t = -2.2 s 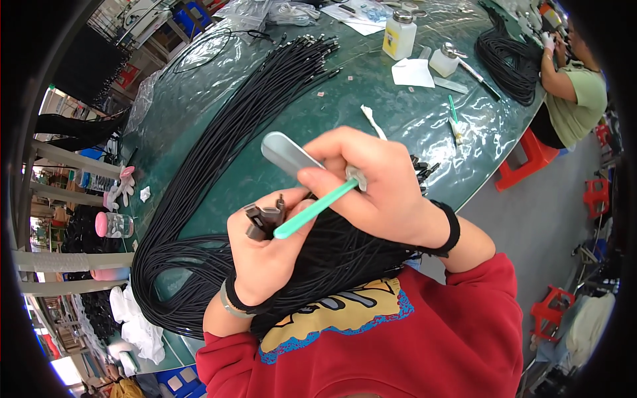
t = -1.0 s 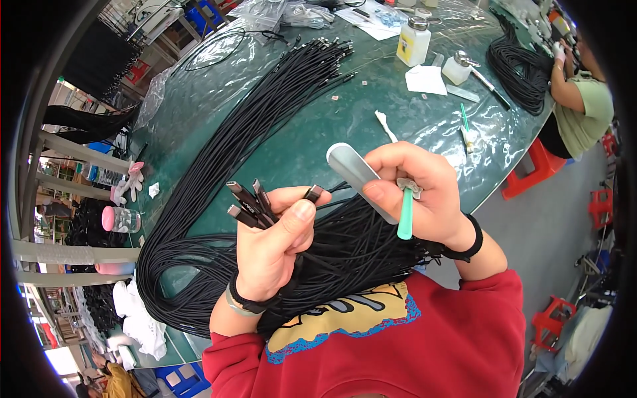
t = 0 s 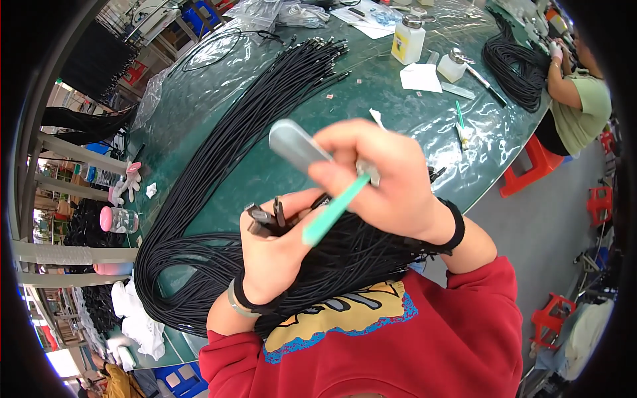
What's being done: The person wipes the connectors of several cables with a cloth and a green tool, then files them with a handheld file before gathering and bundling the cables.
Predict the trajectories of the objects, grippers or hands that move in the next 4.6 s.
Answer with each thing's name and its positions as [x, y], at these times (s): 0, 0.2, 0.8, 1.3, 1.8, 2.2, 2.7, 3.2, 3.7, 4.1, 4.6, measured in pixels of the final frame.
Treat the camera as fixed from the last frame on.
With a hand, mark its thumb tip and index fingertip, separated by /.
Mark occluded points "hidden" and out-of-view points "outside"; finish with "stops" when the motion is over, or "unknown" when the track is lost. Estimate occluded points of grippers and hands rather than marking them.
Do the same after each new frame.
grey handheld file: [307, 154] [315, 158] [375, 128] [352, 153] [302, 179] [289, 178] [318, 167] [274, 162] [264, 136] [294, 188] [278, 174]
green stick tool with cloth wad: [338, 206] [336, 189] [405, 112] [395, 137] [336, 211] [310, 213] [351, 172] [290, 197] [270, 163] [326, 221] [300, 214]
small bunch of black cables: [273, 220] [285, 229] [283, 157] [258, 186] [268, 223] [270, 233] [249, 217] [267, 230] [273, 242] [253, 235] [260, 241]
left hand: [324, 210]/[327, 194] [333, 209]/[334, 189] [297, 140]/[329, 135] [279, 167]/[307, 168] [301, 208]/[315, 196] [305, 220]/[316, 207] [281, 192]/[297, 193] [289, 206]/[304, 205] [300, 212]/[314, 214] [284, 212]/[302, 214] [295, 215]/[306, 212]
right hand: [319, 170]/[319, 147] [331, 164]/[333, 144] [379, 123]/[376, 118] [356, 146]/[352, 139] [319, 189]/[317, 177] [305, 185]/[301, 169] [323, 173]/[319, 156] [287, 176]/[287, 159] [285, 159]/[284, 143] [305, 198]/[302, 178] [295, 187]/[295, 170]

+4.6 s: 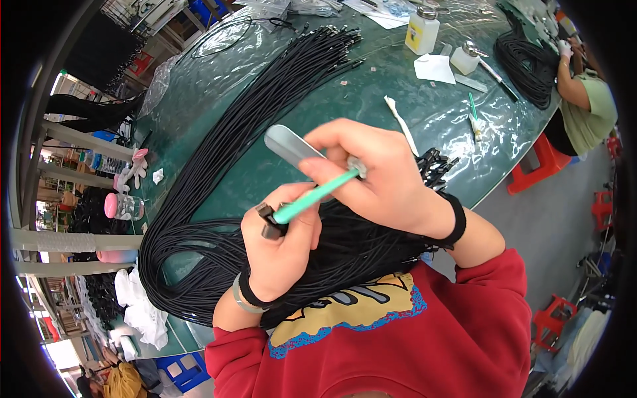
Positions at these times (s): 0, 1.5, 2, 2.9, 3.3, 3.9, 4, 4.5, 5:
grey handheld file: [297, 151] [309, 171] [318, 155] [314, 158] [350, 118] [428, 105] [425, 103] [425, 116] [455, 123]
green stick tool with cloth wad: [318, 194] [347, 192] [352, 135] [344, 152] [361, 87] [463, 59] [461, 58] [468, 69] [506, 91]
small bunch of black cables: [274, 223] [262, 213] [266, 201] [264, 222] [284, 172] [325, 128] [322, 126] [323, 154] [322, 112]
left hand: [312, 196]/[323, 193] [296, 192]/[312, 193] [308, 203]/[329, 203] [307, 203]/[308, 189] [326, 159]/[342, 148] [334, 116]/[348, 111] [332, 116]/[346, 113] [350, 137]/[350, 141] [330, 93]/[361, 85]
right hand: [314, 166]/[314, 148] [322, 173]/[302, 142] [321, 149]/[305, 123] [317, 156]/[303, 124] [348, 108]/[337, 92] [429, 81]/[391, 78] [428, 81]/[390, 78] [427, 88]/[396, 79] [459, 102]/[433, 84]

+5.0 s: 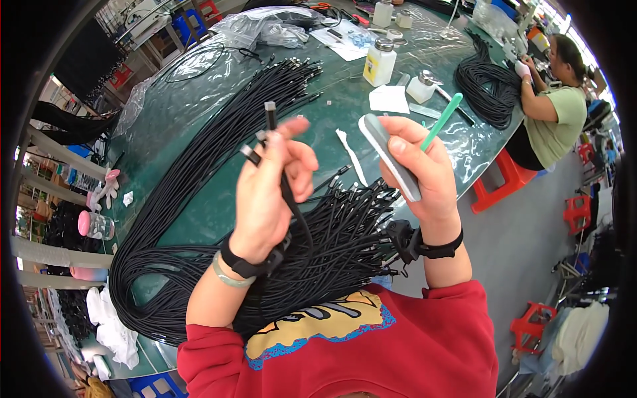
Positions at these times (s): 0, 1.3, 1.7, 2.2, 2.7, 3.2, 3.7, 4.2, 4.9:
grey handheld file: [389, 157] [252, 209] [261, 185] [276, 211] [252, 186] [264, 187] [270, 202] [248, 194] [325, 155]
green stick tool with cloth wad: [441, 122] [278, 241] [291, 176] [326, 206] [274, 198] [292, 195] [309, 245] [252, 216] [354, 137]
small bunch of black cables: [269, 151] [241, 247] [234, 236] [223, 240] [241, 246] [242, 247] [226, 240] [259, 268] [257, 186]
left hand: [275, 134]/[305, 125] [264, 235]/[279, 225] [250, 228]/[281, 236] [261, 227]/[260, 212] [275, 237]/[273, 221] [278, 236]/[276, 224] [263, 232]/[266, 220] [269, 233]/[266, 217] [271, 171]/[290, 162]
right hand: [392, 137]/[370, 121] [260, 210]/[246, 184] [261, 179]/[252, 156] [281, 208]/[266, 182] [256, 193]/[243, 165] [265, 189]/[253, 158] [281, 209]/[264, 177] [262, 202]/[252, 179] [322, 148]/[319, 130]

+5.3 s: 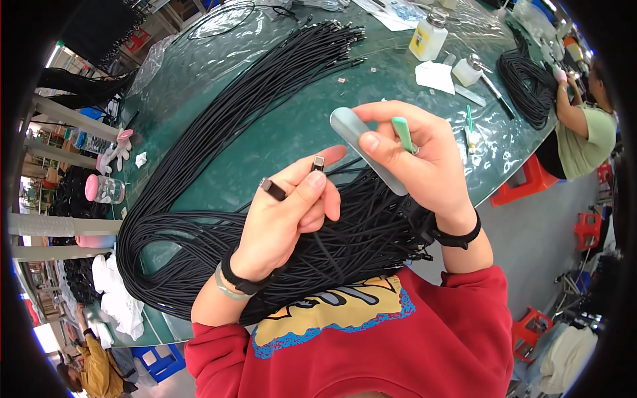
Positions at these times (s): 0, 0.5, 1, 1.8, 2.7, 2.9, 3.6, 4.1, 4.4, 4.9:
grey handheld file: [365, 149] [300, 153] [304, 118] [299, 163] [325, 171] [338, 181] [330, 184] [317, 157] [362, 127] [385, 149]
green stick tool with cloth wad: [404, 135] [318, 180] [317, 137] [316, 199] [357, 217] [366, 235] [358, 222] [312, 182] [367, 111] [423, 129]
small bunch of black cables: [291, 183] [299, 218] [301, 217] [303, 223] [285, 216] [266, 211] [277, 222] [331, 248] [309, 190] [309, 166]
left hand: [318, 171]/[338, 160] [334, 202]/[349, 201] [339, 206]/[355, 208] [340, 215]/[340, 201] [336, 213]/[337, 197] [317, 207]/[332, 201] [319, 205]/[326, 198] [333, 210]/[338, 191] [335, 173]/[333, 150] [306, 154]/[329, 139]
right hand: [366, 142]/[355, 120] [317, 163]/[302, 137] [319, 134]/[313, 110] [316, 171]/[302, 142] [338, 179]/[328, 145] [344, 188]/[331, 158] [341, 192]/[329, 164] [328, 163]/[323, 143] [362, 120]/[362, 108] [387, 135]/[378, 120]

